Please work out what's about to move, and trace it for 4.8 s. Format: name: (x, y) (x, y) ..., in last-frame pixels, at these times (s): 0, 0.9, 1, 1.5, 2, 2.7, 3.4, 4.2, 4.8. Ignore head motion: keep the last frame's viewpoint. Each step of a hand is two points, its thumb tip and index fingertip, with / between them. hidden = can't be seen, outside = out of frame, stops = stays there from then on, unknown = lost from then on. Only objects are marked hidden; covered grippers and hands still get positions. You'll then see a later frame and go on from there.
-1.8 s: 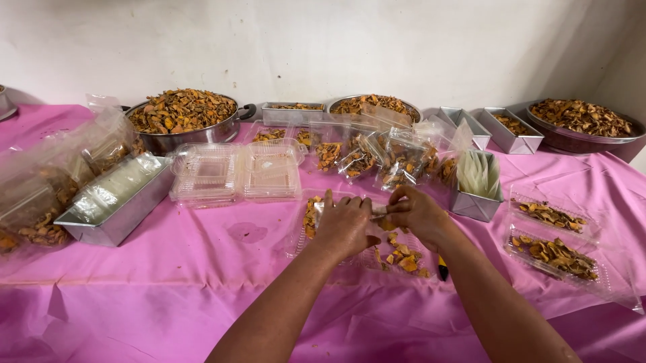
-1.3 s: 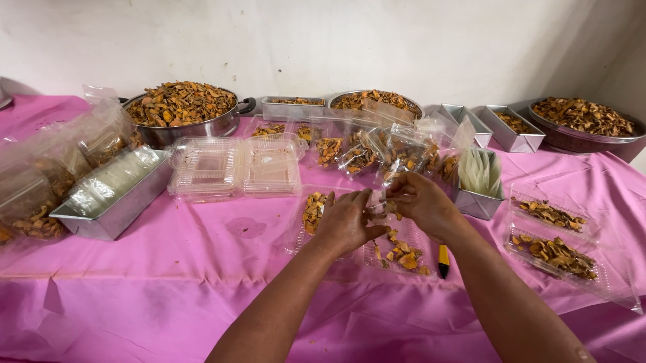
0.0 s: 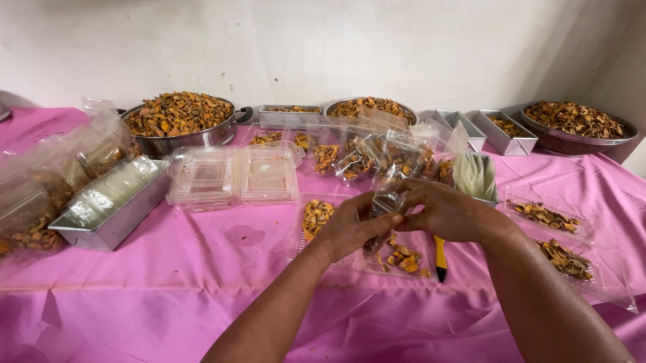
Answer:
small clear zip bag of dried slices: (382, 216) (339, 215) (338, 218) (351, 225) (371, 229) (341, 191) (348, 224) (358, 213) (343, 212)
left hand: (400, 225)/(393, 211) (356, 236)/(336, 195) (349, 233)/(335, 191) (351, 242)/(345, 199) (367, 244)/(363, 203) (362, 194)/(342, 162) (347, 240)/(342, 202) (373, 230)/(355, 193) (355, 236)/(344, 196)
right hand: (394, 230)/(400, 231) (415, 254)/(395, 228) (411, 265)/(390, 247) (408, 261)/(390, 251) (387, 230)/(381, 208) (370, 255)/(359, 219) (384, 251)/(371, 246) (378, 194)/(375, 181) (387, 262)/(372, 255)

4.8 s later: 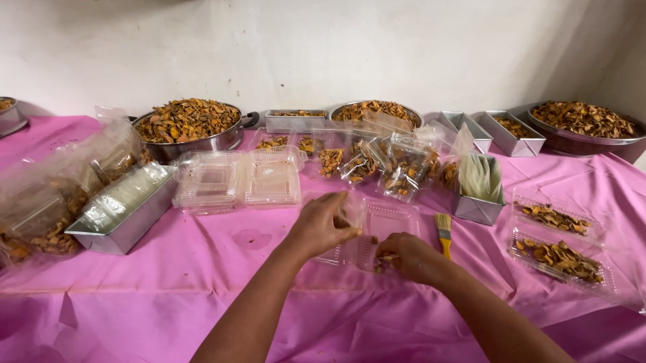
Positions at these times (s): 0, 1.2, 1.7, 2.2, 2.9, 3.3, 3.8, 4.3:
small clear zip bag of dried slices: (348, 215) (357, 224) (360, 226) (360, 229) (362, 226) (364, 231) (379, 226) (372, 212)
handful of dried orange slices: (397, 258) (397, 258) (397, 258) (397, 258) (393, 257) (395, 252) (392, 219) hidden
left hand: (361, 238)/(349, 199) (363, 244)/(352, 203) (364, 246)/(355, 207) (368, 248)/(356, 209) (366, 246)/(357, 205) (365, 250)/(359, 210) (372, 249)/(370, 211) (390, 229)/(367, 197)
right hand: (393, 264)/(378, 257) (407, 281)/(405, 267) (417, 281)/(423, 276) (416, 284)/(418, 279) (399, 267)/(377, 259) (390, 261)/(386, 255) (379, 230)/(384, 213) (379, 210)/(378, 201)

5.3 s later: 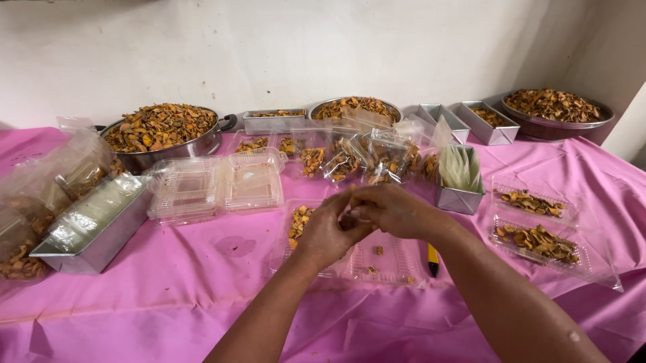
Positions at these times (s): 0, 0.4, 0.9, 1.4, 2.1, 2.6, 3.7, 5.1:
small clear zip bag of dried slices: (349, 217) (348, 214) (339, 215) (337, 224) (346, 227) (344, 219) (365, 231) (449, 328)
left hand: (386, 230)/(361, 193) (377, 231)/(344, 188) (348, 234)/(325, 188) (339, 241)/(329, 194) (344, 244)/(338, 199) (352, 240)/(338, 193) (377, 255)/(356, 204) (445, 309)/(447, 307)
right hand: (354, 211)/(345, 210) (352, 198)/(341, 199) (383, 247)/(369, 240) (385, 264)/(375, 259) (389, 239)/(384, 233) (398, 235)/(394, 225) (396, 215)/(382, 210) (454, 346)/(439, 337)

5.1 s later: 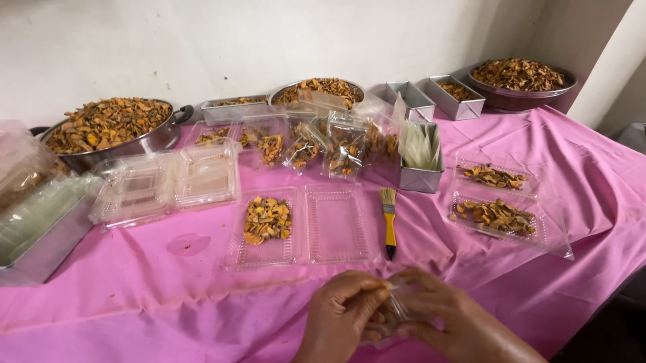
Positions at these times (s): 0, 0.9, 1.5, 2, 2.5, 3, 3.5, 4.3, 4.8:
small clear zip bag of dried slices: (390, 313) (391, 312) (392, 333) (386, 334) (391, 331) (391, 333) (393, 338) (374, 323) (367, 323)
left hand: (387, 294)/(389, 291) (382, 291)/(385, 293) (391, 311)/(393, 307) (382, 313)/(387, 305) (388, 309)/(390, 302) (374, 319)/(381, 317) (384, 325)/(383, 321) (358, 304)/(356, 307) (343, 302)/(343, 307)
right hand: (393, 330)/(379, 323) (403, 333)/(379, 309) (426, 326)/(397, 305) (397, 319)/(394, 312) (397, 314)/(400, 315) (402, 319)/(398, 308) (396, 321)/(396, 317) (395, 300)/(394, 297) (402, 302)/(391, 292)

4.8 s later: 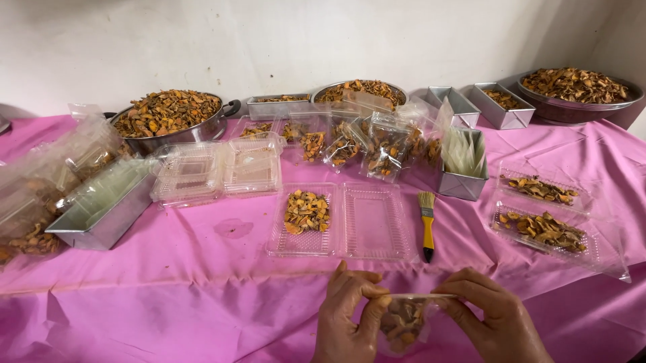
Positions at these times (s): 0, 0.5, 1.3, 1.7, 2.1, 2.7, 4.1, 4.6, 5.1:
small clear zip bag of dried slices: (406, 320) (443, 278) (437, 277) (435, 275) (421, 275) (445, 276) (354, 154) stops
yellow-handled paintbrush: (427, 226) (427, 226) (427, 226) (427, 226) (427, 226) (427, 226) (432, 225) (441, 232) (464, 230)
left hand: (386, 295)/(384, 300) (416, 314)/(413, 280) (395, 296)/(382, 272) (396, 297)/(376, 265) (388, 294)/(371, 262) (388, 300)/(375, 261) (333, 256)/(348, 239) (316, 218)/(318, 228) (302, 229)/(323, 224)
right hand: (440, 304)/(430, 293) (487, 272)/(479, 264) (461, 287)/(459, 274) (452, 290)/(455, 243) (474, 280)/(442, 286) (506, 274)/(484, 273) (446, 225)/(427, 217) (449, 243)/(432, 233) (470, 238)/(458, 226)

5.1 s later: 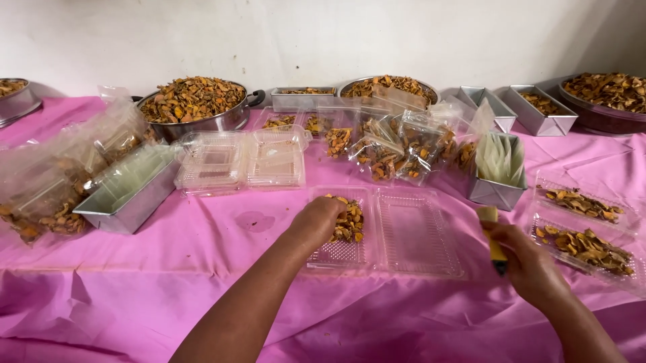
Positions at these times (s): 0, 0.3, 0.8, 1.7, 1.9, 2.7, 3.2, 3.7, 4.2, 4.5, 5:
yellow-handled paintbrush: (494, 240) (501, 217) (388, 196) (493, 221) (526, 237) (535, 254) (384, 209) (387, 212) (447, 216) (535, 236) (544, 248)
thin dried orange slice: hidden hidden (326, 197) (346, 201) (411, 234) stops
broad dried orange slice: hidden hidden hidden hidden hidden hidden (339, 205) (341, 204) (344, 200) (408, 228) (417, 243)
left hand: (323, 226)/(345, 223) (336, 217)/(343, 213) (348, 211)/(348, 196) (357, 202)/(358, 192) (382, 211)/(394, 199) (330, 217)/(351, 209) (343, 226)/(349, 218) (344, 209)/(342, 201) (349, 206)/(349, 199) (401, 210)/(399, 203) (340, 215)/(343, 218)
right hand: (500, 249)/(488, 235) (488, 224)/(495, 213) (380, 191)/(385, 187) (476, 216)/(481, 217) (513, 230)/(518, 230) (512, 252)/(516, 247) (373, 209)/(380, 204) (381, 207)/(387, 203) (438, 209)/(440, 204) (522, 228)/(531, 227) (526, 240)/(532, 237)

